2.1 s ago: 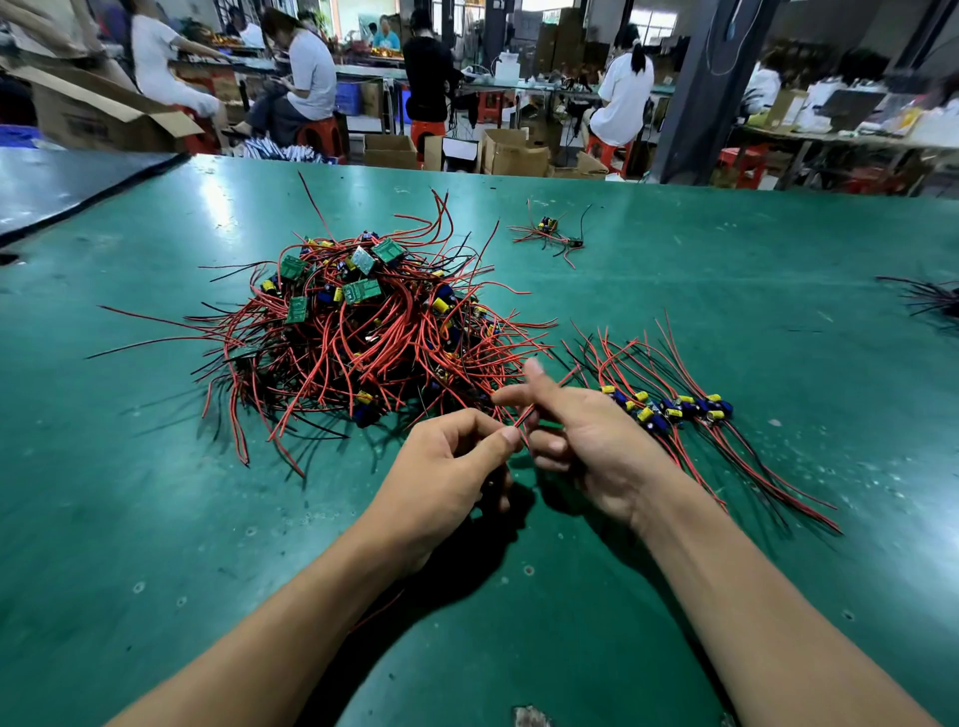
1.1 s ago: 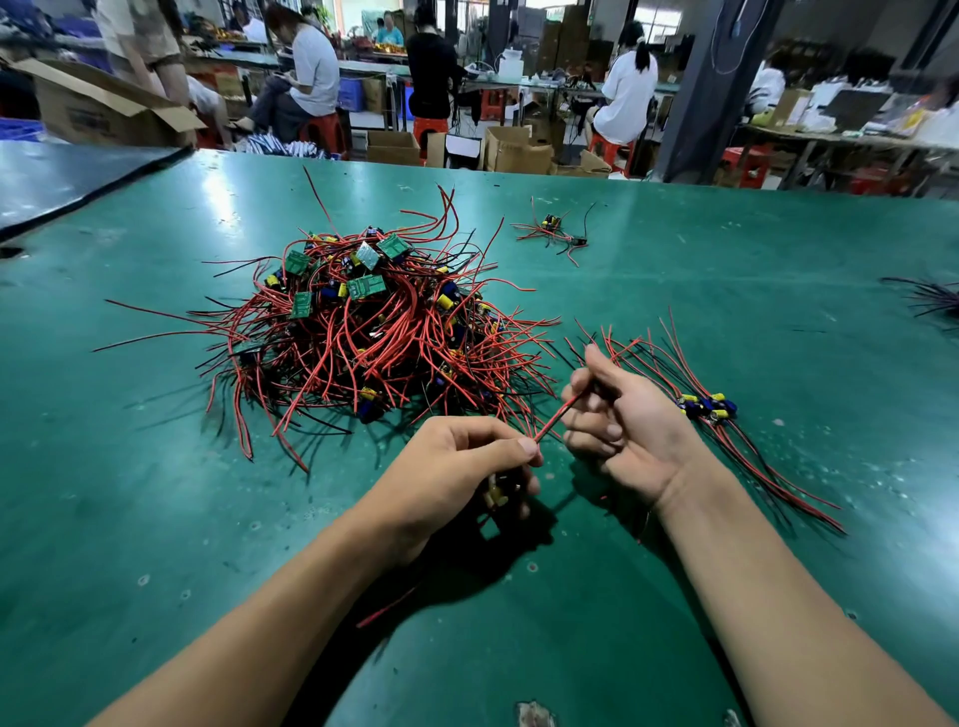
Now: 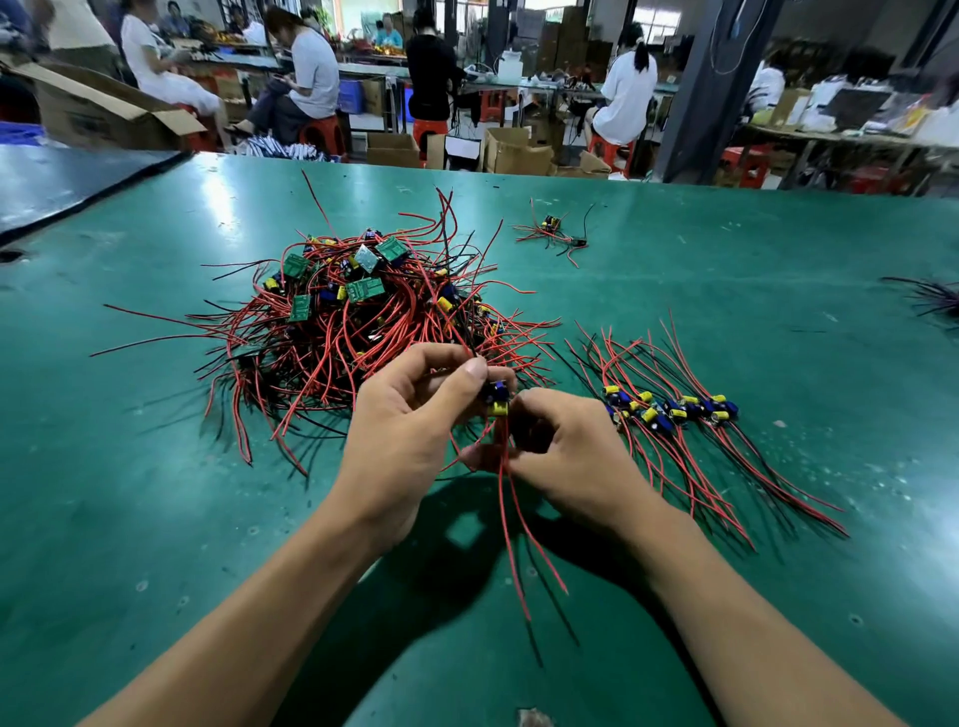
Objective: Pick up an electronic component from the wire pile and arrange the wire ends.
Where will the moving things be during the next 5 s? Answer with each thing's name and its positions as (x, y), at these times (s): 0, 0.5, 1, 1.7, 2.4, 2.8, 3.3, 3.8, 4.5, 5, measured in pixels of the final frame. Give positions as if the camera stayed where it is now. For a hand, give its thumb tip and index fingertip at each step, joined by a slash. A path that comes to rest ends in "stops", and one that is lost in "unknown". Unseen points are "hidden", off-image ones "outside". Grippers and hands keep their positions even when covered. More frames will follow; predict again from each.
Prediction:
small circuit board with red and black wires: (498, 397) (527, 343) (526, 428) (526, 471) (510, 471) (492, 478) (506, 487) (500, 486) (504, 486) (493, 484)
left hand: (475, 364)/(473, 364) (482, 385)/(481, 366) (528, 401)/(557, 443) (536, 452)/(539, 449) (518, 430)/(530, 452) (501, 426)/(515, 445) (526, 439)/(532, 460) (511, 429)/(520, 450) (527, 437)/(532, 452) (515, 430)/(522, 450)
right hand: (467, 448)/(507, 446) (551, 351)/(554, 386) (529, 420)/(557, 439) (495, 408)/(486, 438) (507, 394)/(497, 415) (489, 407)/(467, 414) (548, 351)/(521, 384) (489, 394)/(480, 436) (560, 346)/(556, 387) (508, 381)/(489, 414)

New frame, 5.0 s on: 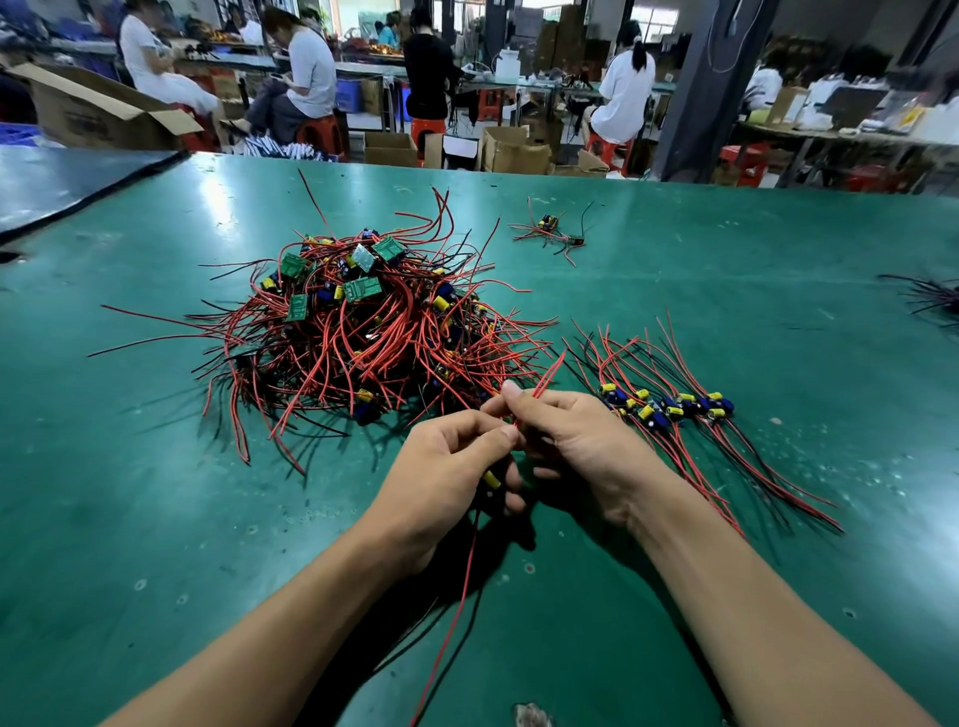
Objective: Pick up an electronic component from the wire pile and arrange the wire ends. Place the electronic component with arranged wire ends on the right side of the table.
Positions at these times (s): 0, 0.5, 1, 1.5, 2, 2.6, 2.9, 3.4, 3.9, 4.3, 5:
small circuit board with red and black wires: (491, 481) (501, 484) (505, 492) (512, 464) (559, 430) hidden hidden hidden hidden hidden (624, 398)
left hand: (513, 428)/(521, 448) (530, 441)/(536, 457) (533, 442)/(542, 462) (458, 368)/(529, 404) (491, 402)/(515, 406) (420, 368)/(458, 420) (491, 399)/(493, 409) (443, 377)/(418, 336) (438, 378)/(445, 393) (522, 420)/(517, 428) (526, 430)/(526, 442)
right hand: (506, 380)/(487, 412) (559, 348)/(540, 383) (592, 337)/(550, 390) (522, 355)/(545, 393) (543, 404)/(565, 374) (520, 415)/(526, 410) (540, 404)/(543, 403) (555, 402)/(563, 397) (541, 370)/(545, 342) (532, 382)/(532, 354) (528, 372)/(509, 386)

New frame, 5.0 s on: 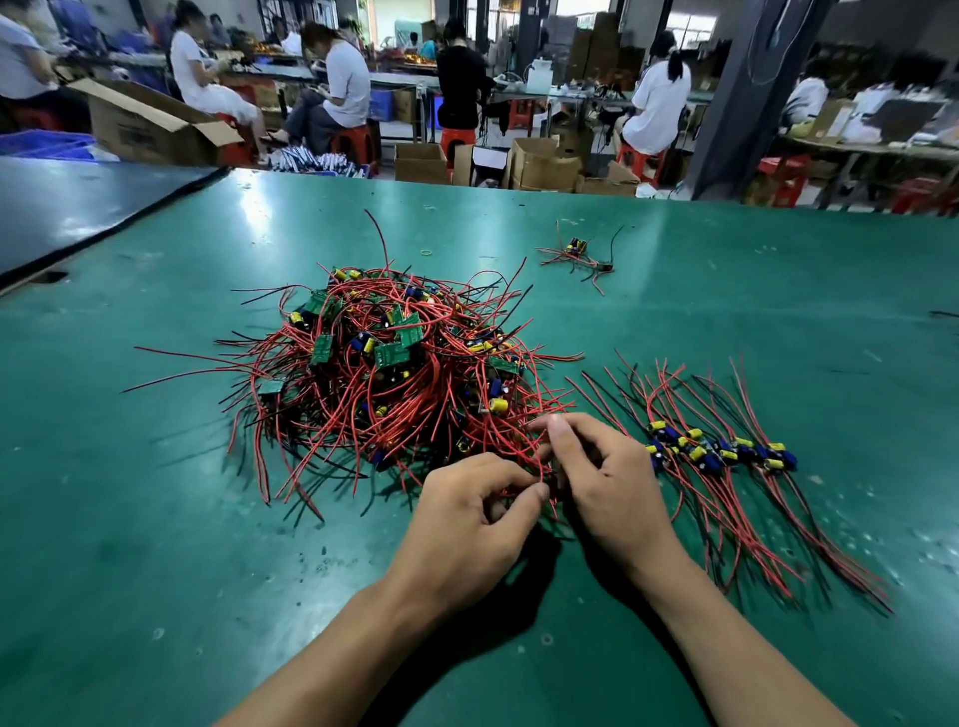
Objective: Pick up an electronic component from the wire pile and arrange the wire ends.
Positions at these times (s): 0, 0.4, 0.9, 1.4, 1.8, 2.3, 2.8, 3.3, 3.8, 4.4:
small circuit board with red and black wires: (498, 397) (498, 397) (500, 400) (498, 404) (494, 413) (508, 425) (631, 364) (515, 437) (527, 452) (538, 472)
left hand: (542, 485)/(541, 496) (550, 490)/(546, 504) (501, 431)/(515, 419) (492, 423)/(490, 398) (488, 430)/(497, 423) (496, 441)/(511, 426) (485, 426)/(476, 409) (520, 438)/(528, 469) (521, 454)/(527, 467) (524, 466)/(537, 480)
right hand: (547, 421)/(527, 432) (526, 430)/(512, 439) (516, 442)/(509, 444) (509, 453)/(514, 459) (519, 428)/(525, 431) (507, 443)/(507, 411) (639, 375)/(623, 371) (508, 451)/(507, 441) (539, 442)/(560, 426) (548, 408)/(503, 460)

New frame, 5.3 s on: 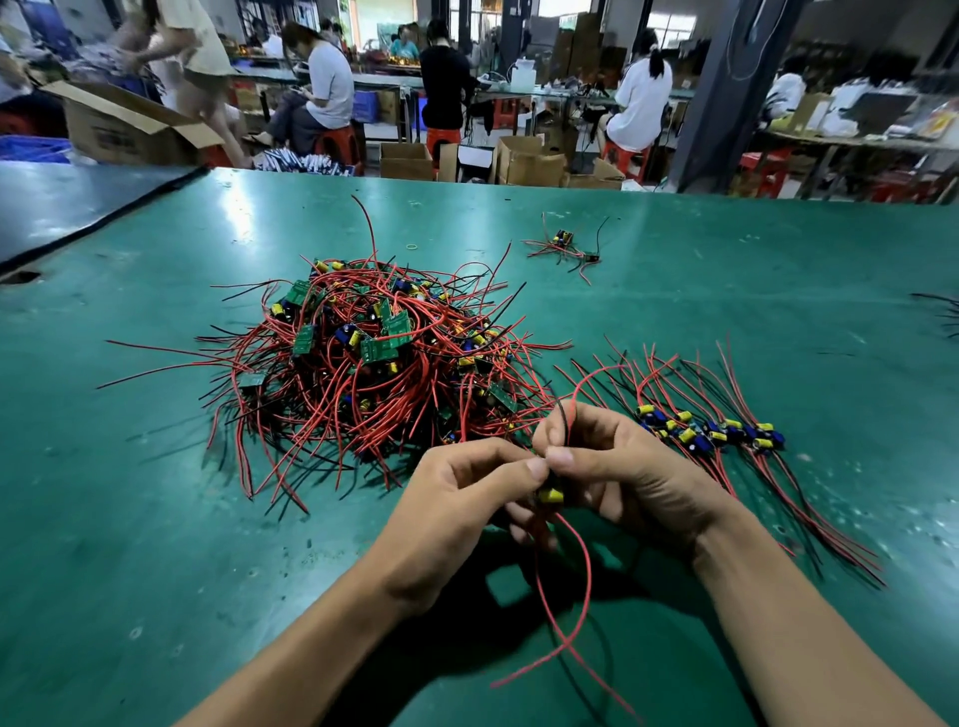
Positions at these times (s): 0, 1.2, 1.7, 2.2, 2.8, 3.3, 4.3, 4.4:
small circuit board with red and black wires: (550, 487) (505, 511) (496, 512) (513, 520) (506, 520) (501, 523) stops
left hand: (549, 468)/(552, 486) (525, 470)/(531, 478) (523, 471)/(544, 482) (539, 480)/(551, 503) (521, 458)/(533, 484) (521, 462)/(530, 486) (521, 468)/(535, 491) (520, 470)/(535, 497)
right hand: (550, 467)/(551, 446) (508, 438)/(524, 469) (509, 465)/(490, 440) (566, 385)/(569, 407) (506, 441)/(491, 453) (525, 418)/(523, 433) (521, 409)/(504, 455) (504, 429)/(494, 466)

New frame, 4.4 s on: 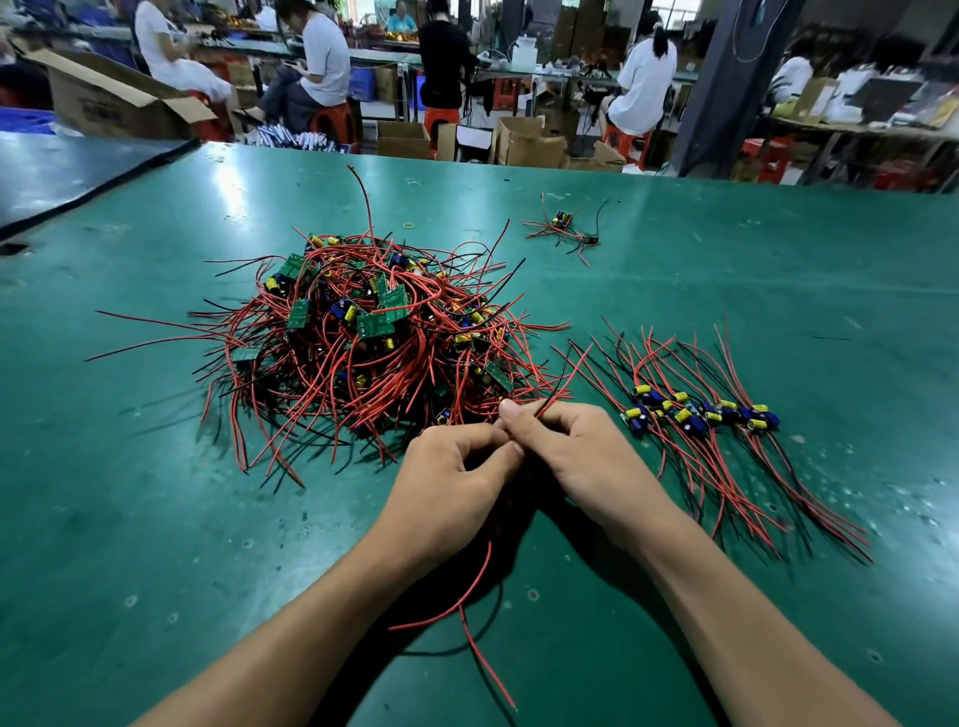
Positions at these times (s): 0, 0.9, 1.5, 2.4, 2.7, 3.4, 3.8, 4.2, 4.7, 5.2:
small circuit board with red and black wires: (494, 502) (494, 500) (527, 481) (542, 390) (539, 429) (567, 455) (530, 489) (523, 490) (507, 486) (524, 502)
left hand: (516, 446)/(531, 472) (533, 449)/(539, 478) (544, 441)/(544, 446) (518, 409)/(517, 386) (514, 425)/(525, 407) (557, 479)/(559, 443) (551, 465)/(562, 460) (547, 442)/(540, 467) (538, 448)/(552, 458) (538, 451)/(556, 463)
right hand: (501, 404)/(491, 442) (587, 345)/(563, 390) (629, 322)/(556, 367) (549, 360)/(532, 381) (544, 370)/(536, 402) (538, 367)/(560, 403) (523, 380)/(546, 409) (579, 352)/(588, 379) (525, 390)/(514, 406) (562, 356)/(541, 408)

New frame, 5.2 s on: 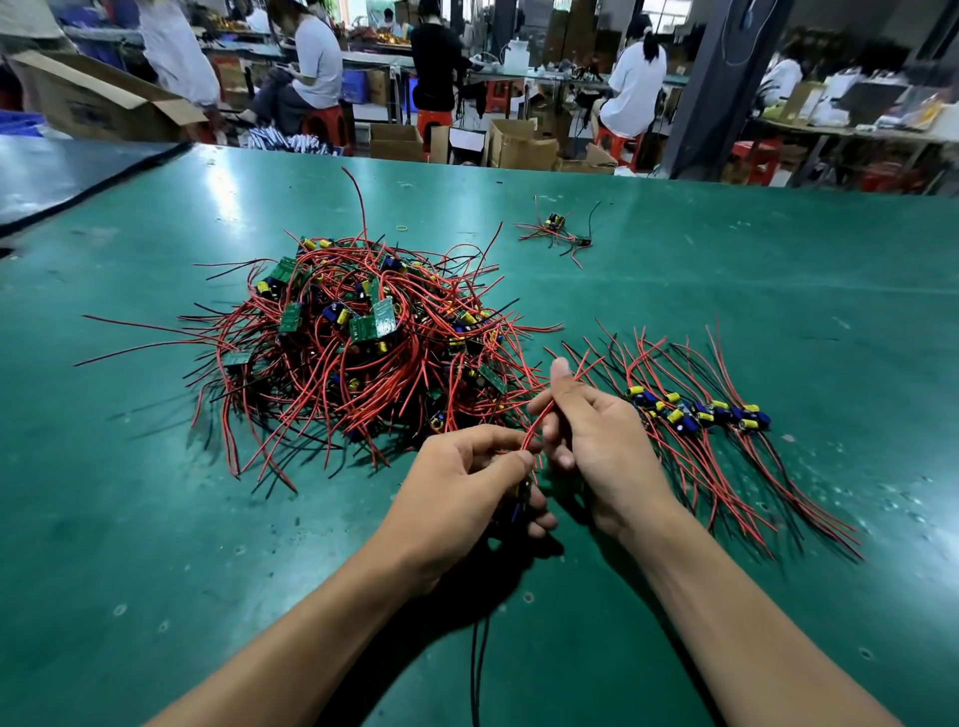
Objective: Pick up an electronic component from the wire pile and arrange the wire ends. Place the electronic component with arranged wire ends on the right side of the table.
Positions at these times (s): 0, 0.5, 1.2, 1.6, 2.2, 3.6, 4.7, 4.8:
small circuit board with red and black wires: (515, 505) (504, 501) (508, 510) (503, 507) (493, 511) (544, 509) hidden hidden
left hand: (529, 453)/(547, 466) (519, 437)/(532, 459) (533, 452)/(531, 474) (530, 447)/(534, 471) (527, 452)/(525, 474) (543, 472)/(553, 492) (517, 449)/(537, 445) (515, 450)/(538, 447)
right hand: (553, 358)/(532, 410) (525, 379)/(500, 416) (561, 358)/(538, 393) (581, 351)/(560, 393) (526, 387)/(509, 423) (607, 345)/(587, 379) (566, 392)/(561, 382) (545, 411)/(534, 406)

